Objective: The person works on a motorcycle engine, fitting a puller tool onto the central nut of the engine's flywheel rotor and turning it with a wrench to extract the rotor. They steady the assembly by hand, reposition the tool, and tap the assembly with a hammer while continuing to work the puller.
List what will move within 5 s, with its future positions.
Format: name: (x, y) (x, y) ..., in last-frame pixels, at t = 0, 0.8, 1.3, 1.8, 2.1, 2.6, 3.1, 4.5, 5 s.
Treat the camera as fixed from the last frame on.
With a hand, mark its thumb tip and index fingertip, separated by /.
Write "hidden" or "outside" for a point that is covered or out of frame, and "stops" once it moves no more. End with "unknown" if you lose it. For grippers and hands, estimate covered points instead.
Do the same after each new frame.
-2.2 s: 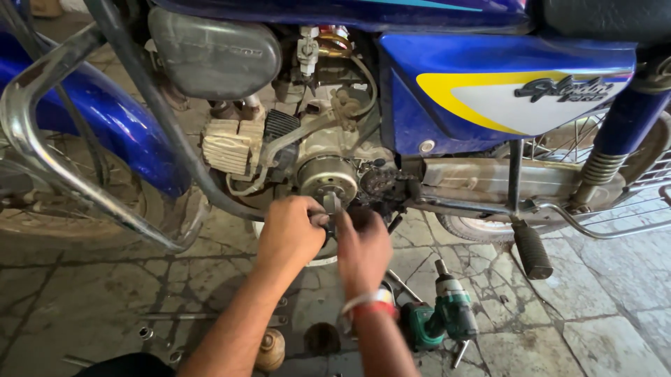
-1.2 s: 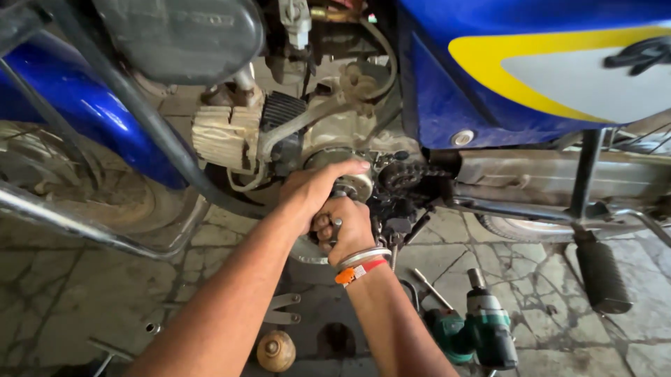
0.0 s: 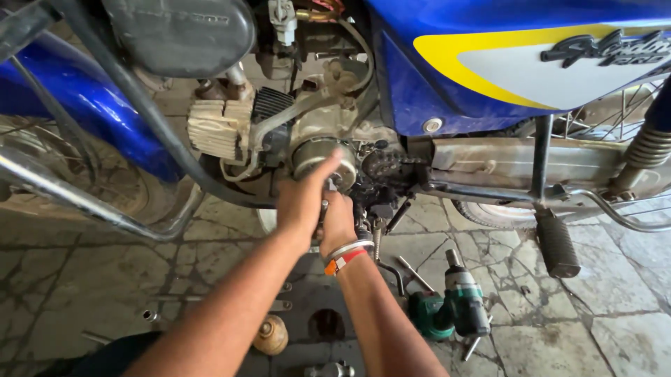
steel flywheel puller with T-bar: (329, 191) (330, 188) (330, 191) (339, 206) (342, 203) (336, 208) (332, 207) (347, 205) (340, 208)
left hand: (340, 165)/(320, 184) (346, 200)/(331, 208) (350, 204)/(319, 205) (340, 225)/(336, 216) (344, 225)/(337, 212) (344, 222)/(327, 211) (317, 213)/(314, 205) (359, 210)/(346, 207) (340, 215)/(318, 217)
right hand: (319, 193)/(312, 200) (327, 201)/(317, 212) (329, 193)/(313, 199) (331, 251)/(319, 238) (321, 233)/(330, 221) (376, 236)/(382, 209) (337, 225)/(353, 213) (341, 222)/(346, 234) (346, 225)/(343, 242)

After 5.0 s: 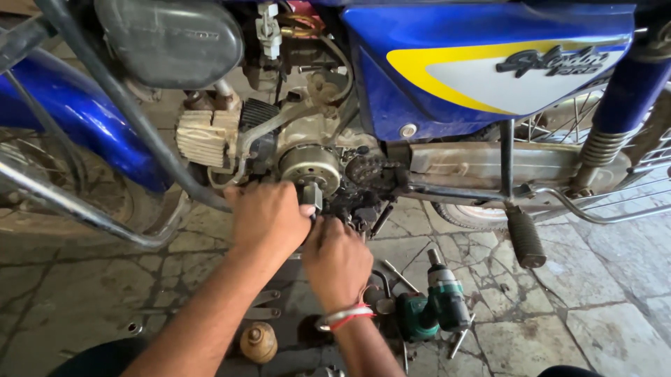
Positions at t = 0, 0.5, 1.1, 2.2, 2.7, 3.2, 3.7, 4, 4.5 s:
left hand: (312, 208)/(292, 211) (308, 205)/(291, 201) (308, 207)/(288, 205) (298, 198)/(278, 196) (302, 199)/(281, 205) (310, 193)/(289, 202) (286, 199)/(270, 205) (297, 192)/(279, 197) (297, 192)/(290, 193)
right hand: (319, 218)/(317, 235) (327, 214)/(310, 230) (323, 211)/(319, 224) (299, 224)/(322, 226) (327, 210)/(303, 228) (299, 216)/(311, 226) (311, 215)/(320, 226) (292, 218)/(318, 219) (297, 208)/(321, 225)

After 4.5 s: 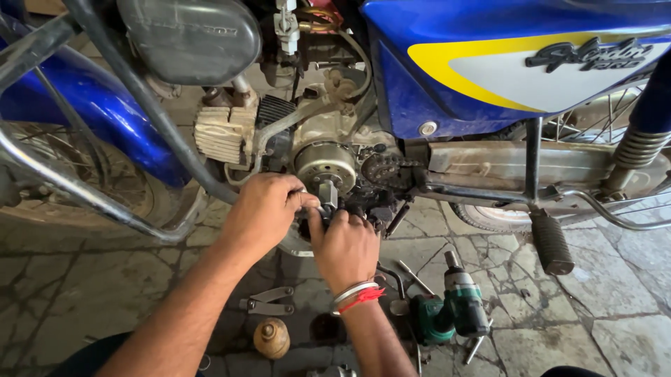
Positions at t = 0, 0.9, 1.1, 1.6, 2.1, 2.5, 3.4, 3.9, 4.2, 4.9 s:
steel flywheel puller with T-bar: (327, 202) (341, 208) (323, 210) (322, 202) (319, 201) (320, 201) (323, 205) (325, 205) (330, 203) (331, 202)
long forked flywheel holder wrench: (245, 304) (245, 304) (245, 304) (238, 302) (249, 300) (239, 280) (263, 230) (301, 204) (316, 193) (325, 185)
left hand: (313, 194)/(306, 195) (353, 195)/(323, 195) (291, 202)/(280, 207) (236, 319)/(235, 294) (256, 324)/(255, 293) (247, 287)/(245, 271) (268, 229)/(262, 216) (294, 226)/(296, 200) (295, 215)/(301, 194) (302, 208)/(301, 193)
right hand: (313, 211)/(337, 228) (339, 213)/(321, 221) (345, 200)/(312, 226) (332, 195)/(314, 224) (333, 197)/(314, 219) (332, 198)/(311, 218) (341, 206)/(305, 218) (341, 209)/(301, 214) (346, 208)/(302, 209) (348, 206)/(306, 208)

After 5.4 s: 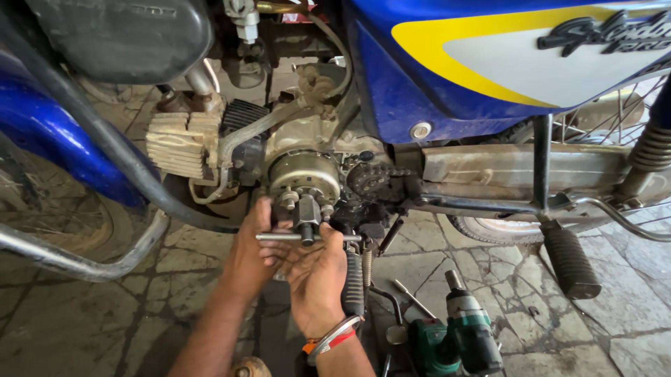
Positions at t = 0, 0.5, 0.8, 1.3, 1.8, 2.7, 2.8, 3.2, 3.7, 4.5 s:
steel flywheel puller with T-bar: (307, 222) (307, 222) (308, 223) (309, 220) (308, 216) (295, 211) (297, 212) (304, 210) (315, 213) (333, 217)
long forked flywheel holder wrench: (281, 213) (276, 209) (277, 210) (280, 207) (279, 205) (278, 206) (276, 203) (273, 194) (281, 194) (236, 147)
round metal flywheel rotor: (304, 179) (304, 179) (304, 179) (304, 179) (304, 179) (303, 178) (303, 178) (305, 173) (309, 177) (318, 170)
left hand: (280, 221)/(278, 217) (273, 225)/(264, 205) (275, 232)/(268, 209) (256, 209)/(278, 215) (276, 211)/(277, 211) (281, 219)/(272, 214) (275, 218)/(266, 206) (261, 211)/(271, 181) (278, 205)/(271, 180) (288, 183)/(260, 149)
right hand: (325, 227)/(280, 231) (328, 227)/(281, 229) (330, 227)/(281, 227) (331, 226)/(281, 228) (331, 221)/(294, 232) (286, 220)/(321, 191) (282, 218)/(326, 194) (274, 214)/(342, 184) (289, 195)/(338, 205) (332, 189)/(327, 209)

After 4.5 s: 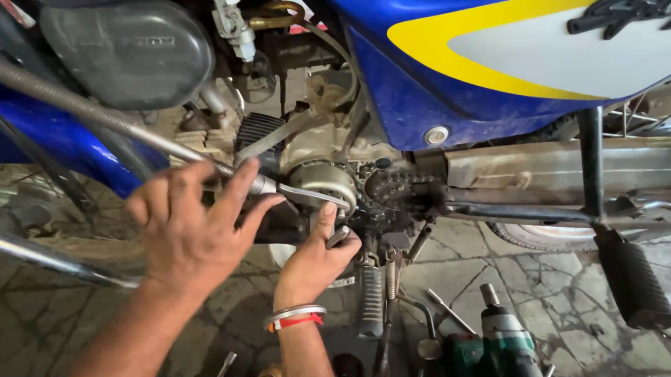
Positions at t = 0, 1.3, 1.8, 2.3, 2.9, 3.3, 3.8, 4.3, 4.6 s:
steel flywheel puller with T-bar: (338, 235) (301, 232) (292, 236) (298, 232) (303, 231) (305, 231) (306, 234) (307, 243) (307, 243)
long forked flywheel holder wrench: (225, 171) (227, 253) (243, 238) (263, 221) (265, 217) (266, 218) (217, 242) (225, 241) (219, 242)
round metal flywheel rotor: (322, 185) (309, 193) (306, 193) (306, 193) (306, 193) (305, 191) (307, 198) stops
left hand: (281, 203)/(250, 171) (257, 242)/(230, 255) (247, 233)/(236, 227) (254, 226)/(248, 219) (255, 225)/(249, 220) (254, 227)/(247, 222) (289, 242)/(287, 198) (302, 266)/(291, 200) (317, 285)/(285, 196)
right hand: (334, 206)/(333, 225) (285, 221)/(338, 221) (272, 219)/(328, 223) (280, 215)/(335, 220) (283, 208)/(325, 230) (284, 206)/(325, 232) (274, 228)/(335, 233) (268, 294)/(343, 248) (278, 326)/(334, 243)

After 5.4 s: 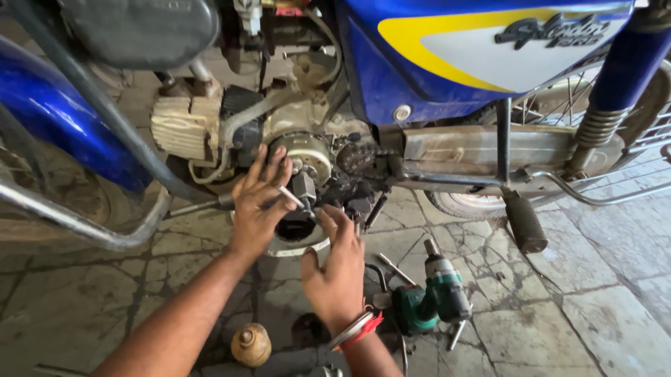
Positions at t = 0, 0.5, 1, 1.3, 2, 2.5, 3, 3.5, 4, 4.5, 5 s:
ball-peen hammer: hidden hidden (409, 324) (407, 240) (367, 247) (364, 251) (371, 254) (439, 253) (468, 247) (484, 246) (381, 262)
left hand: (298, 202)/(293, 167) (306, 205)/(302, 171) (301, 210)/(296, 172) (300, 209)/(296, 173) (303, 209)/(298, 170) (305, 207)/(302, 173) (310, 205)/(303, 169) (306, 204)/(297, 169) (307, 207)/(292, 166) (310, 207)/(295, 164) (313, 210)/(296, 166)

